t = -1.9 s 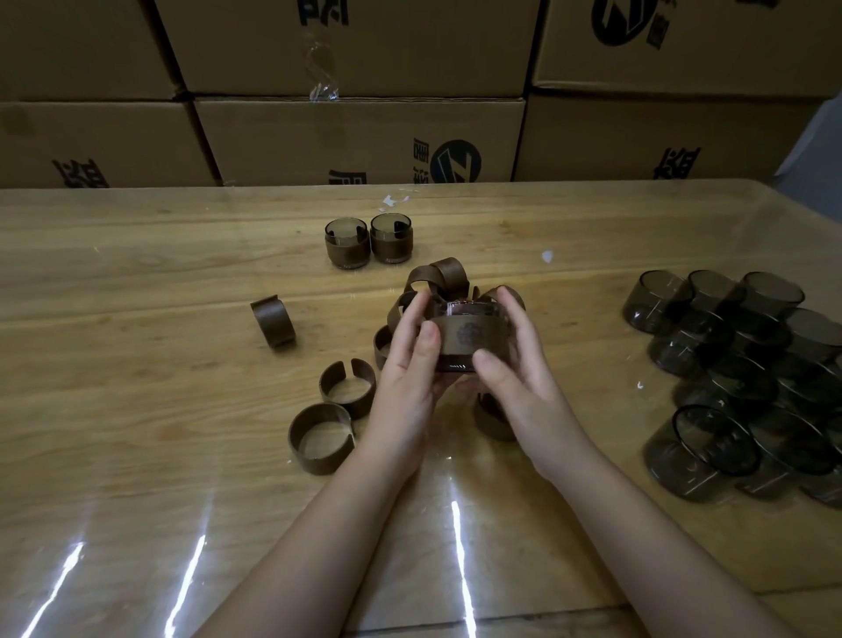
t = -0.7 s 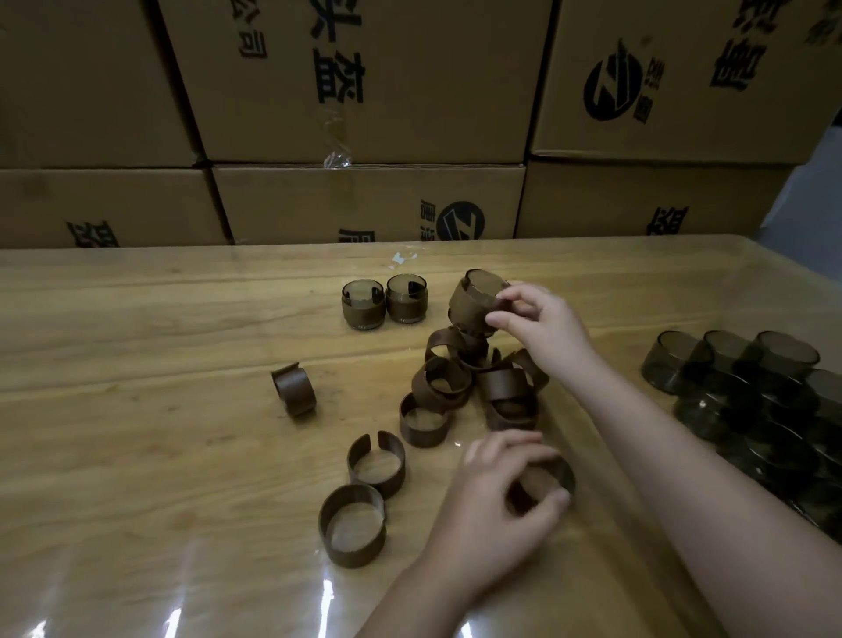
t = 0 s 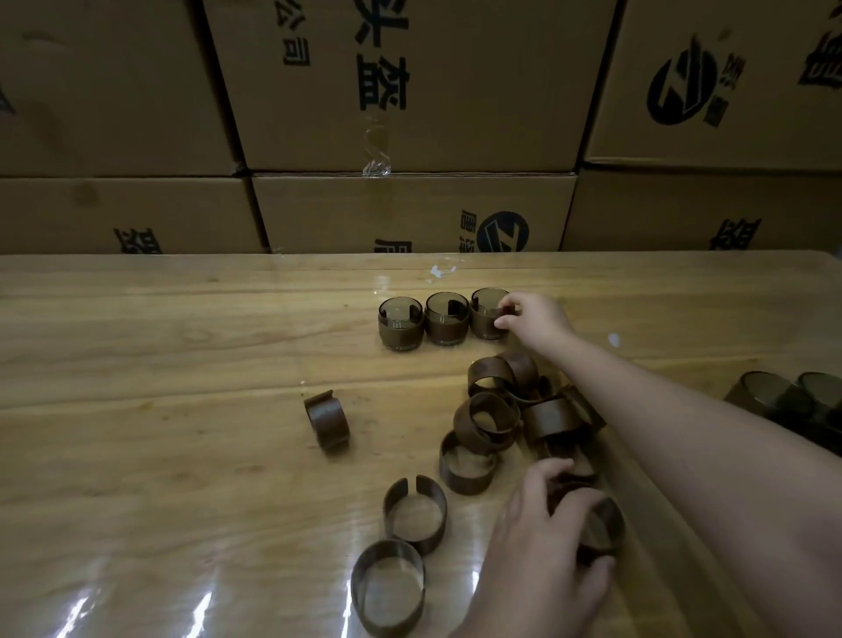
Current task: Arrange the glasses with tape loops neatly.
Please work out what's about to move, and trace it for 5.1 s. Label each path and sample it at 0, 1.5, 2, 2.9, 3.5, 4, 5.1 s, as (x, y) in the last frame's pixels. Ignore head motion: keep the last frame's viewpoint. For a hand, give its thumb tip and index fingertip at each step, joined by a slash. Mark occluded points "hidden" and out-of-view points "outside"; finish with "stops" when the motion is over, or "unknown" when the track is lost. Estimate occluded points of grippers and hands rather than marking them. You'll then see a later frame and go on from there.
smoky glass with brown band: (492, 314) (511, 330) stops
smoky glass cup: hidden outside outside (586, 522) (568, 485) (622, 525) (618, 520)
left hand: (616, 556)/(612, 487) (567, 531)/(596, 537) (544, 491)/(567, 483) (510, 464)/(558, 472) (552, 496)/(492, 422) (590, 525)/(532, 439) (587, 519)/(519, 433)
right hand: (497, 320)/(496, 306) (823, 596)/(774, 524) (744, 549)/(695, 515) (570, 513)/(570, 430) (566, 519)/(568, 439) (607, 493)/(584, 421) (612, 497)/(590, 423)

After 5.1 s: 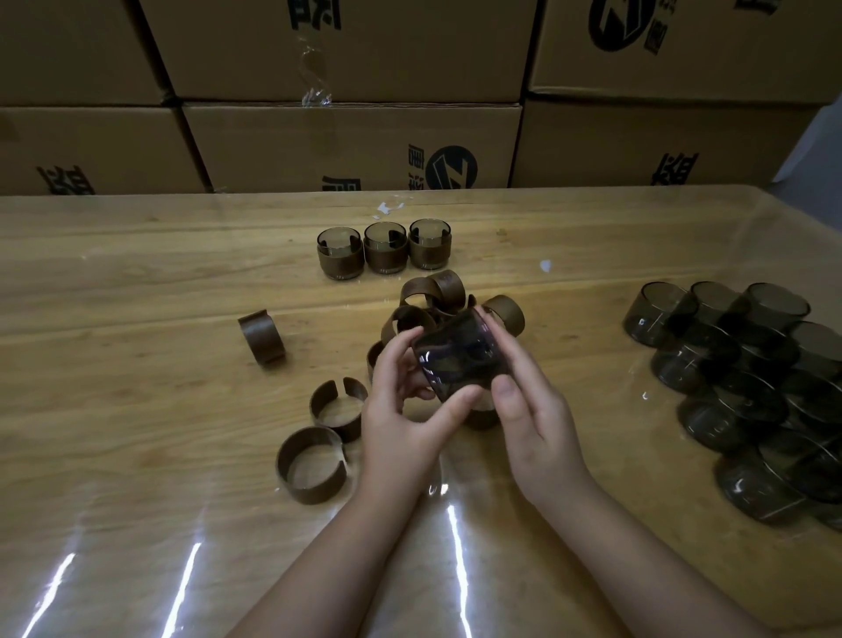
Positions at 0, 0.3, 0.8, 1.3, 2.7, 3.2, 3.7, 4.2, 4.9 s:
smoky glass cup: (459, 355) (405, 337) (479, 371) (462, 363) (445, 371) (468, 349) (452, 339) (489, 332) (468, 344)
left hand: (473, 389)/(422, 325) (439, 363)/(373, 324) (494, 402)/(441, 327) (465, 389)/(424, 321) (437, 374)/(431, 325) (445, 316)/(470, 305) (439, 283)/(470, 303) (514, 318)/(486, 286) (437, 295)/(475, 299)
right hand: (492, 368)/(483, 313) (468, 388)/(453, 337) (500, 364)/(485, 313) (452, 388)/(482, 328) (445, 396)/(464, 329) (451, 354)/(481, 300) (435, 339)/(450, 287) (506, 306)/(464, 312) (491, 312)/(471, 284)

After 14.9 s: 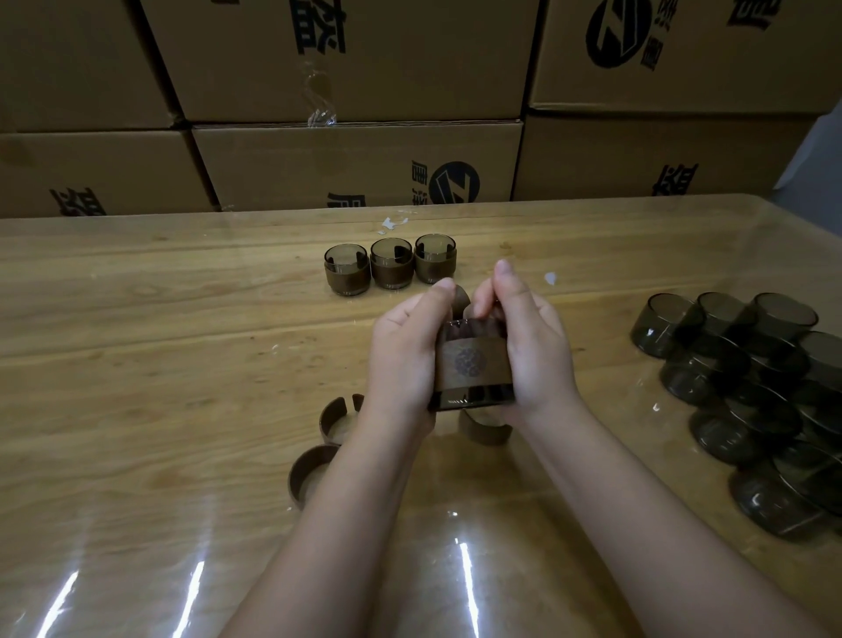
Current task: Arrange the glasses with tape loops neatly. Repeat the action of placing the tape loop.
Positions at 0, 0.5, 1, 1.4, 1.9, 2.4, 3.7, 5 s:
smoky glass cup: (471, 366) (430, 329) (458, 294) (543, 287) (523, 278) (482, 251) (478, 258) (478, 258)
brown split ring band: (472, 362) (425, 335) (455, 301) (541, 293) (519, 283) (480, 258) (478, 267) (478, 267)
smoky glass cup: (660, 324) (660, 324) (660, 324) (660, 324) (660, 324) (660, 324) (660, 324) (644, 316)
right hand: (493, 265)/(475, 315) (425, 333)/(424, 274) (462, 299)/(461, 266) (529, 300)/(562, 267) (522, 286)/(546, 268) (478, 260)/(503, 235) (545, 286)/(528, 282) (603, 338)/(621, 323)

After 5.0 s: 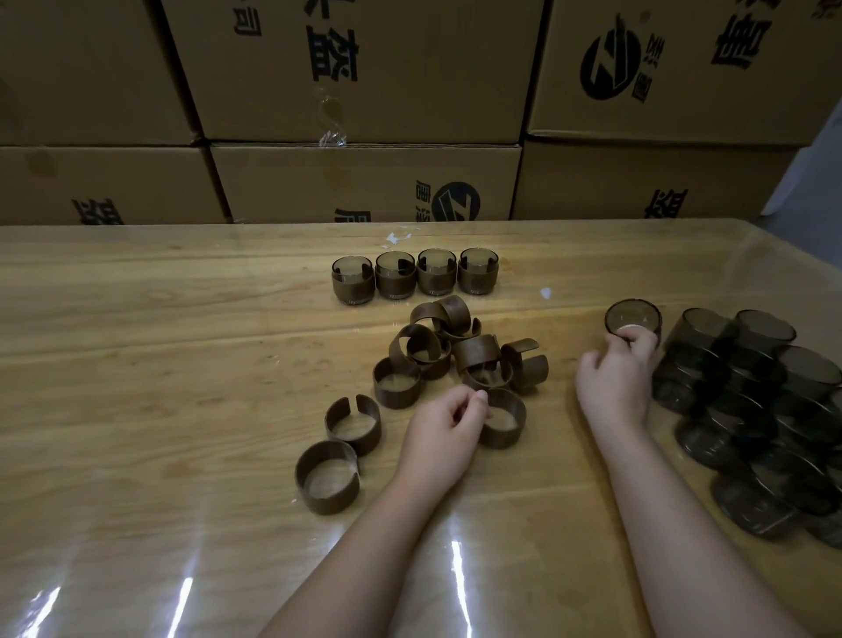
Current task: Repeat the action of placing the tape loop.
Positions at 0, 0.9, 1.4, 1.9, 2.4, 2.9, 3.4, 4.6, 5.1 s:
smoky glass cup: (633, 329) (467, 368) (447, 385) (429, 363) (445, 362) (458, 379) (426, 352) (445, 351) (462, 373)
left hand: (482, 391)/(493, 418) (429, 347)/(485, 361) (409, 351)/(467, 369) (391, 353)/(449, 367) (447, 361)/(431, 335) (427, 362)/(442, 359) (430, 356)/(397, 336) (456, 366)/(417, 324) (446, 374)/(435, 331)
right hand: (594, 349)/(612, 336) (509, 390)/(486, 398) (462, 394)/(473, 334) (461, 394)/(462, 341) (471, 389)/(470, 337) (487, 380)/(485, 331) (465, 396)/(470, 339) (485, 385)/(486, 335) (472, 391)/(481, 336)

